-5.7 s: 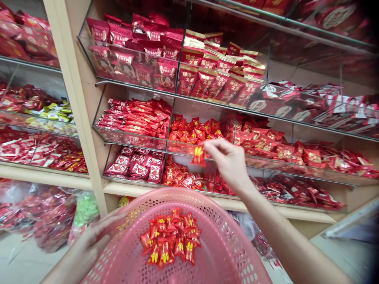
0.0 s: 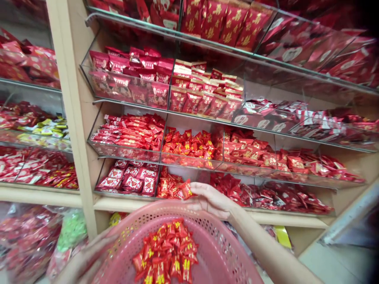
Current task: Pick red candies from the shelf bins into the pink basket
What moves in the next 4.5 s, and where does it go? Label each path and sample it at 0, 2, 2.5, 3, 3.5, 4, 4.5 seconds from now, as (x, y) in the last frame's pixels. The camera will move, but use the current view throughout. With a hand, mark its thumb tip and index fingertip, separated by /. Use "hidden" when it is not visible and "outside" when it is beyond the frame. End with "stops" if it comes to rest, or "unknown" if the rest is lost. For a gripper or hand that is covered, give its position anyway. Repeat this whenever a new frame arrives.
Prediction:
pink plastic basket: hidden hidden hidden (174, 256) (171, 268) (172, 270) (176, 262)
red and yellow wrapped candy: hidden hidden (181, 147) (190, 139) (170, 225) hidden hidden
right hand: (192, 191)/(190, 189) (172, 153)/(176, 142) (175, 153)/(176, 140) (184, 141)/(188, 132) (166, 233)/(167, 220) (162, 257)/(163, 225) (163, 181)/(170, 172)

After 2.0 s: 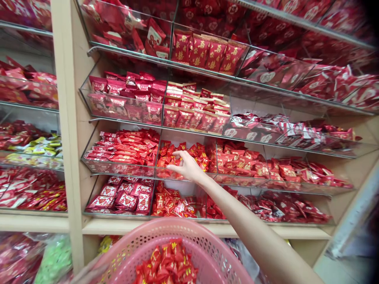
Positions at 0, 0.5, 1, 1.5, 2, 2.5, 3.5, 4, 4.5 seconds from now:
red and yellow wrapped candy: hidden (176, 160) (184, 152) (166, 246) hidden hidden hidden hidden hidden
right hand: (167, 167)/(172, 156) (170, 167)/(172, 154) (179, 156)/(183, 146) (162, 257)/(164, 241) outside/(160, 247) (159, 197)/(166, 188) (167, 162)/(166, 162) (162, 164)/(166, 160) (164, 165)/(166, 162)

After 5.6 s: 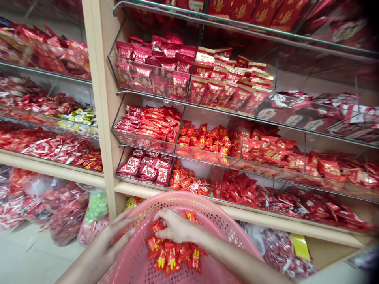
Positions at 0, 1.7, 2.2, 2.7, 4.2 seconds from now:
pink plastic basket: (181, 252) hidden hidden (186, 244) (184, 254)
red and yellow wrapped candy: hidden (191, 131) (205, 132) (190, 187) hidden
right hand: (158, 238)/(153, 224) (188, 133)/(190, 125) (201, 136)/(203, 126) (194, 194)/(195, 186) (189, 232)/(183, 219)

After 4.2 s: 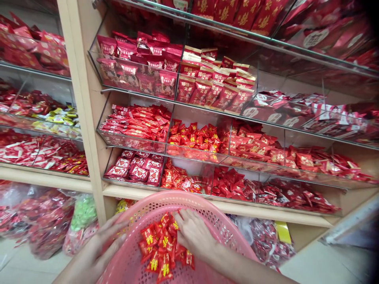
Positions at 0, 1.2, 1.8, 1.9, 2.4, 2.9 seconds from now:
right hand: (182, 230)/(175, 218) (169, 252)/(171, 244) (153, 223)/(160, 222) (154, 227)/(162, 223) (166, 271)/(163, 259) (164, 281)/(166, 269)

